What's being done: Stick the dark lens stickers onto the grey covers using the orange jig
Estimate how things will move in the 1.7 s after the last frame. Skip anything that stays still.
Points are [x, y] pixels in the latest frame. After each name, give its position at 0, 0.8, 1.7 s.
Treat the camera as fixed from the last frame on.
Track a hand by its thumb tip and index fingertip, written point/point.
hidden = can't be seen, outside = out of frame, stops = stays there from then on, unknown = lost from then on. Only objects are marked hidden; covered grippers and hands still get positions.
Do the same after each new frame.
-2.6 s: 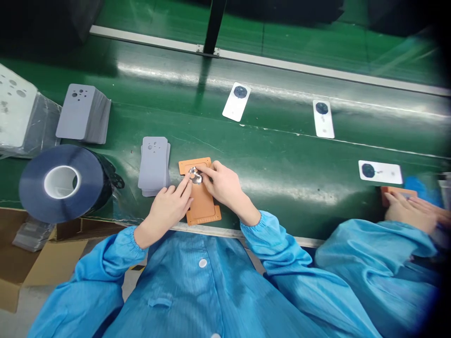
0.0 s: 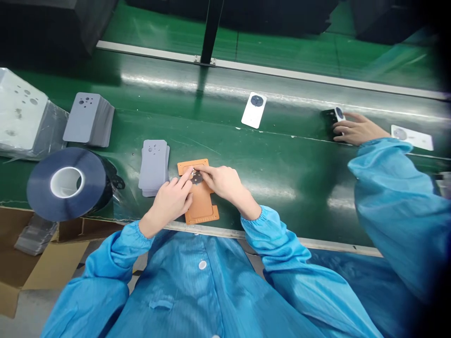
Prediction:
left hand: [189, 194]/[191, 185] [193, 194]/[189, 181] [189, 182]/[189, 174]
right hand: [202, 173]/[198, 167] [200, 175]/[196, 168] [203, 189]/[196, 186]

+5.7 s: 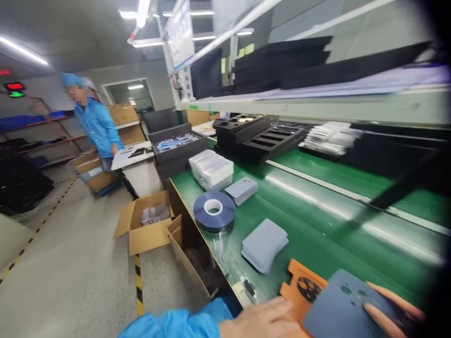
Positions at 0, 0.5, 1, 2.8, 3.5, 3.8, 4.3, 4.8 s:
dark round lens sticker: [309, 288] [309, 288] hidden [310, 267] [365, 241] [400, 244] [438, 260] [438, 260]
grey phone cover with white back: hidden [360, 292] [324, 290] [311, 280] [363, 253] [393, 251] outside outside
left hand: outside/[299, 329] outside/[298, 321] outside/[300, 318] unknown

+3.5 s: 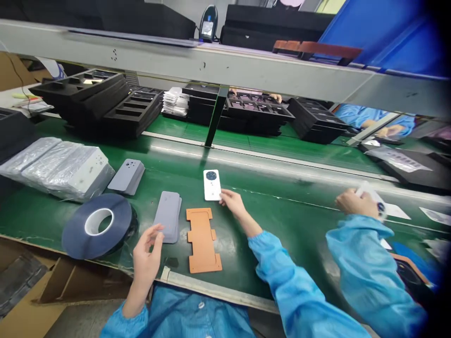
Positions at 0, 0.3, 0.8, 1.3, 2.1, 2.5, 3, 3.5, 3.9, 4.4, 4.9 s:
dark round lens sticker: [211, 176] [219, 167] [256, 183] stops
grey phone cover with white back: [212, 185] [219, 172] [238, 181] stops
dark round lens sticker: hidden hidden hidden hidden [150, 239] [149, 242] [134, 244] [187, 232] [201, 222] stops
left hand: [161, 233]/[160, 226] [121, 242]/[121, 235] [153, 230]/[154, 222] [123, 249]/[120, 250] [142, 250]/[145, 247] [130, 252]/[127, 249] [129, 246]/[127, 246] [182, 237]/[181, 234] [199, 242]/[194, 226] stops
right hand: [219, 196]/[218, 193] [225, 179]/[225, 179] [205, 198]/[203, 195] [176, 225]/[171, 223] [161, 247]/[151, 254] [161, 249]/[151, 250] [159, 250]/[151, 249] [194, 229]/[190, 225] [207, 221]/[203, 217] stops

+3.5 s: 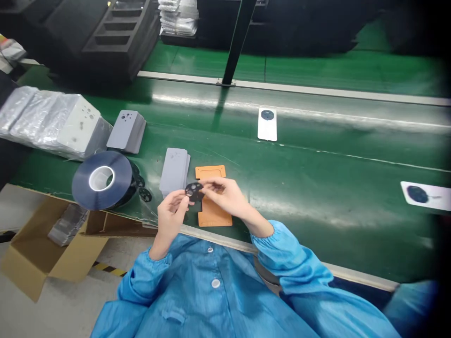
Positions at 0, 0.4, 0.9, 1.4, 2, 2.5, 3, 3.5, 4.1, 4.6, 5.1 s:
dark round lens sticker: [194, 192] [211, 180] [211, 180] [210, 181] [212, 181] [211, 180] [211, 180] hidden hidden hidden hidden
grey phone cover with white back: [174, 170] [174, 170] [174, 170] [174, 170] [174, 170] [174, 170] [174, 170] [194, 188] [214, 197] stops
left hand: [187, 197]/[188, 194] [209, 200]/[204, 185] [212, 200]/[206, 183] [212, 199]/[207, 183] [207, 202]/[207, 185] [200, 205]/[201, 196] [171, 202]/[173, 194] [182, 216]/[190, 211] [210, 227]/[217, 216] [211, 227]/[215, 217] [213, 227]/[212, 209]
right hand: [202, 189]/[197, 184] [218, 179]/[215, 175] [219, 180]/[215, 175] [218, 180]/[213, 174] [220, 180]/[213, 173] [226, 180]/[218, 172] [216, 183]/[210, 175] [204, 181]/[199, 171] [215, 190]/[212, 170] [206, 202]/[203, 183] [217, 197]/[222, 181]

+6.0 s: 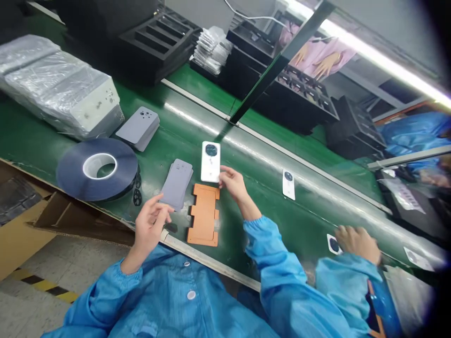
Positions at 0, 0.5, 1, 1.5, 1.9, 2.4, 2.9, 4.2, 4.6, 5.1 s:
dark round lens sticker: [211, 150] [226, 142] [248, 153] stops
grey phone cover with white back: [211, 161] [222, 148] [244, 159] stops
dark round lens sticker: [137, 197] [137, 197] [151, 195] [138, 196] [162, 205] [209, 201] stops
left hand: [166, 208]/[163, 195] [124, 210]/[128, 206] [152, 203]/[150, 194] [135, 201]/[137, 203] [152, 205]/[152, 210] [195, 213]/[196, 205] [203, 217]/[201, 200] [201, 220]/[201, 202] [175, 194]/[165, 183] [166, 192]/[157, 192]
right hand: [218, 178]/[217, 169] [227, 157]/[228, 153] [156, 203]/[154, 205] [159, 202]/[151, 199] [174, 198]/[168, 196] [215, 198]/[211, 194] [215, 196]/[210, 193] [216, 196]/[212, 191] [221, 196]/[217, 192] [221, 196]/[216, 192]

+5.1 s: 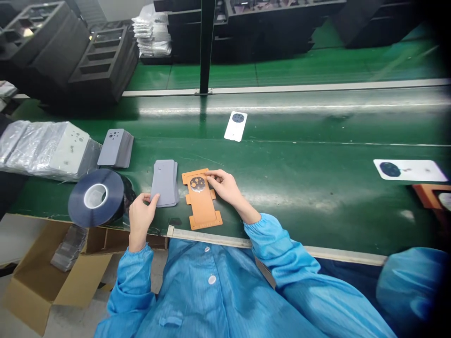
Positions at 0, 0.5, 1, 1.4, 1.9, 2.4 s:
grey phone cover with white back: [163, 182] [151, 180] [197, 191] [201, 196] stops
left hand: [157, 195]/[152, 198] [144, 194]/[143, 194] [196, 215]/[189, 203] [204, 226]/[203, 208] [203, 225]/[203, 212] [203, 226]/[200, 208]
right hand: [208, 177]/[205, 175] [209, 176]/[206, 174] [201, 185]/[198, 169] [206, 188]/[204, 176] [192, 207]/[189, 187] [201, 203]/[206, 184]

